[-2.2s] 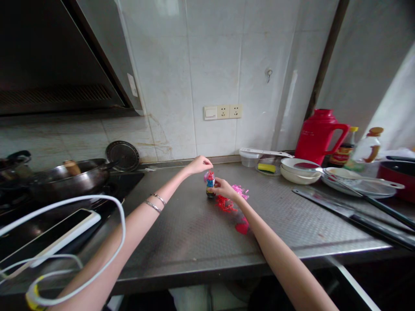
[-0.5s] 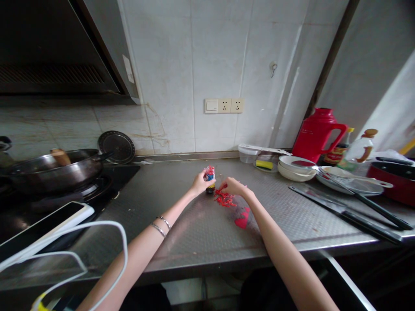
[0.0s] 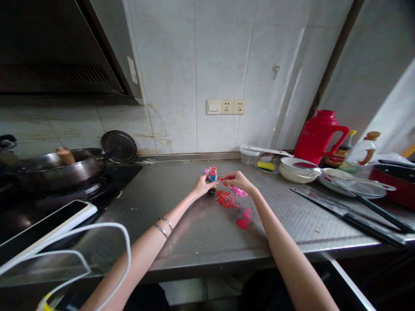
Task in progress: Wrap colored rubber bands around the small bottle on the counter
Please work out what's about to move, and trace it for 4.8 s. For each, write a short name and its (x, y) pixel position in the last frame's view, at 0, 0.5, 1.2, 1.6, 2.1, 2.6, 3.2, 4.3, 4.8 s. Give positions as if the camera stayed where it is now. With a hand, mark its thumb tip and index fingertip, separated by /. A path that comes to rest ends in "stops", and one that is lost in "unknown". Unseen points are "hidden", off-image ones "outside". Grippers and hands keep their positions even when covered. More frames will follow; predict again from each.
bunch of red rubber bands: (224, 180) (214, 164) (214, 168) hidden hidden hidden hidden hidden hidden
bunch of red rubber bands: hidden hidden hidden hidden hidden hidden (232, 201) (225, 172) (213, 165)
right hand: (223, 181)/(221, 182) (215, 165)/(213, 165) (214, 168)/(214, 170) (209, 165)/(212, 170) (205, 166)/(210, 174) (229, 176)/(225, 175) (236, 206)/(229, 193) (228, 175)/(223, 174) (215, 167)/(213, 170)

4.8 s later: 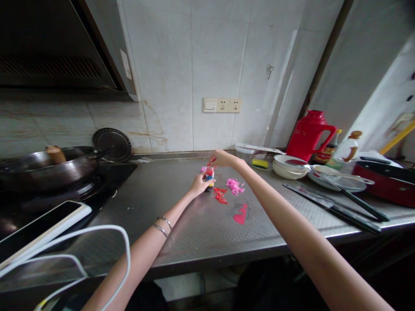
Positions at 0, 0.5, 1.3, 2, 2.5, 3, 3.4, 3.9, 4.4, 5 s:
bunch of red rubber bands: hidden hidden hidden (218, 195) (218, 177) (208, 165) (210, 170) hidden hidden hidden
right hand: (213, 165)/(210, 167) (214, 158)/(214, 161) (214, 193)/(217, 193) (220, 197)/(220, 202) (219, 178)/(216, 179) (210, 166)/(208, 165) (209, 166)/(211, 168) (207, 163)/(210, 170) (225, 181)/(224, 185) (226, 204)/(221, 201)

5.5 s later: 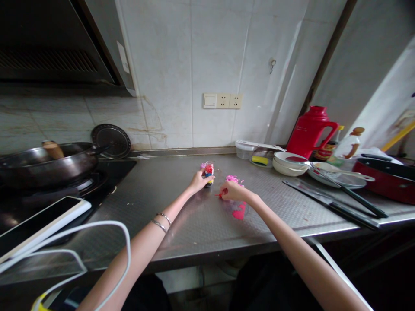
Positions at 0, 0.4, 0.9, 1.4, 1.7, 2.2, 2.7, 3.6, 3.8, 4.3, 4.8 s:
small clear bottle: (209, 175) (209, 175) (209, 175) (209, 175) (209, 176) (210, 175) (210, 175) (209, 175) (211, 175) (221, 173) (222, 173)
bunch of red rubber bands: (221, 195) (218, 159) (209, 165) hidden hidden hidden hidden hidden hidden hidden hidden
bunch of pink rubber bands: hidden hidden hidden hidden hidden (234, 181) (234, 180) (234, 178) (234, 177) (234, 162) (225, 157)
left hand: (214, 177)/(212, 173) (214, 177)/(212, 173) (214, 177)/(212, 173) (214, 177)/(212, 172) (214, 177)/(212, 172) (214, 177)/(212, 173) (215, 177)/(212, 172) (214, 177)/(212, 172) (215, 176)/(213, 171) (227, 174)/(225, 168) (227, 174)/(225, 171)
right hand: (226, 196)/(222, 198) (220, 163)/(216, 162) (208, 161)/(210, 165) (205, 156)/(207, 163) (219, 153)/(219, 159) (234, 186)/(233, 182) (236, 182)/(235, 182) (237, 176)/(236, 176) (236, 174)/(236, 174) (235, 161)/(235, 161) (226, 158)/(223, 157)

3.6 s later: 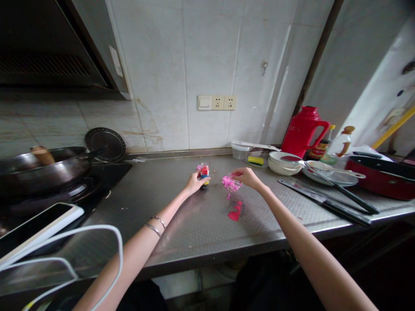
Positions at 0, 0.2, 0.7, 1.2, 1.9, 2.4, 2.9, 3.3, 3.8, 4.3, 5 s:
small clear bottle: (205, 177) (206, 176) (217, 175) stops
bunch of pink rubber bands: (230, 179) (230, 178) (229, 163) (220, 159) (218, 162) hidden hidden hidden hidden hidden hidden
left hand: (210, 178)/(207, 174) (211, 177)/(209, 173) (222, 175)/(220, 170) stops
right hand: (232, 177)/(232, 177) (231, 176)/(232, 176) (230, 163)/(230, 162) (220, 160)/(218, 159) (217, 153)/(219, 163) (214, 153)/(219, 165) (212, 160)/(212, 160) (212, 167)/(211, 164) (216, 154)/(217, 155) (229, 168)/(228, 167) (234, 185)/(231, 184)

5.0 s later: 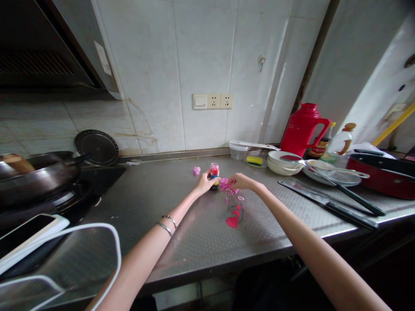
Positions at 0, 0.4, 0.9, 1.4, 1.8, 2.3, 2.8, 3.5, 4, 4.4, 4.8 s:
bunch of pink rubber bands: (230, 184) (229, 184) (222, 159) (215, 162) (215, 163) (215, 166) hidden hidden hidden hidden hidden
right hand: (231, 188)/(228, 187) (232, 187)/(230, 190) (224, 161)/(222, 161) (215, 164)/(216, 165) (213, 155)/(216, 162) (208, 156)/(215, 167) unknown

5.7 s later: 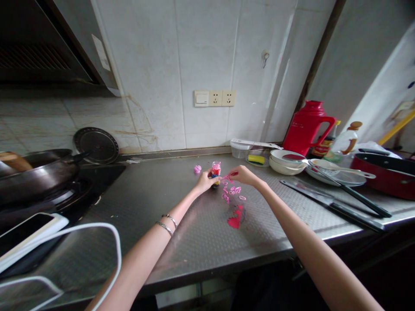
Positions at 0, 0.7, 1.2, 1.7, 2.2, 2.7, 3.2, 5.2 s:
small clear bottle: (216, 175) (216, 176) (216, 176) (216, 177) (216, 176) (200, 172) (200, 173) (212, 170)
bunch of pink rubber bands: (227, 178) (216, 162) (216, 165) hidden hidden hidden hidden hidden
left hand: (222, 178)/(220, 172) (222, 179)/(220, 172) (222, 179)/(220, 173) (221, 178)/(219, 173) (221, 178)/(219, 174) (207, 175)/(205, 169) (207, 176)/(205, 171) (217, 171)/(215, 168)
right hand: (231, 177)/(228, 179) (218, 161)/(216, 163) (215, 157)/(219, 166) (212, 158)/(217, 167) (221, 152)/(221, 157) (216, 175)/(212, 172) (209, 171)/(206, 171) (227, 183)/(222, 187)

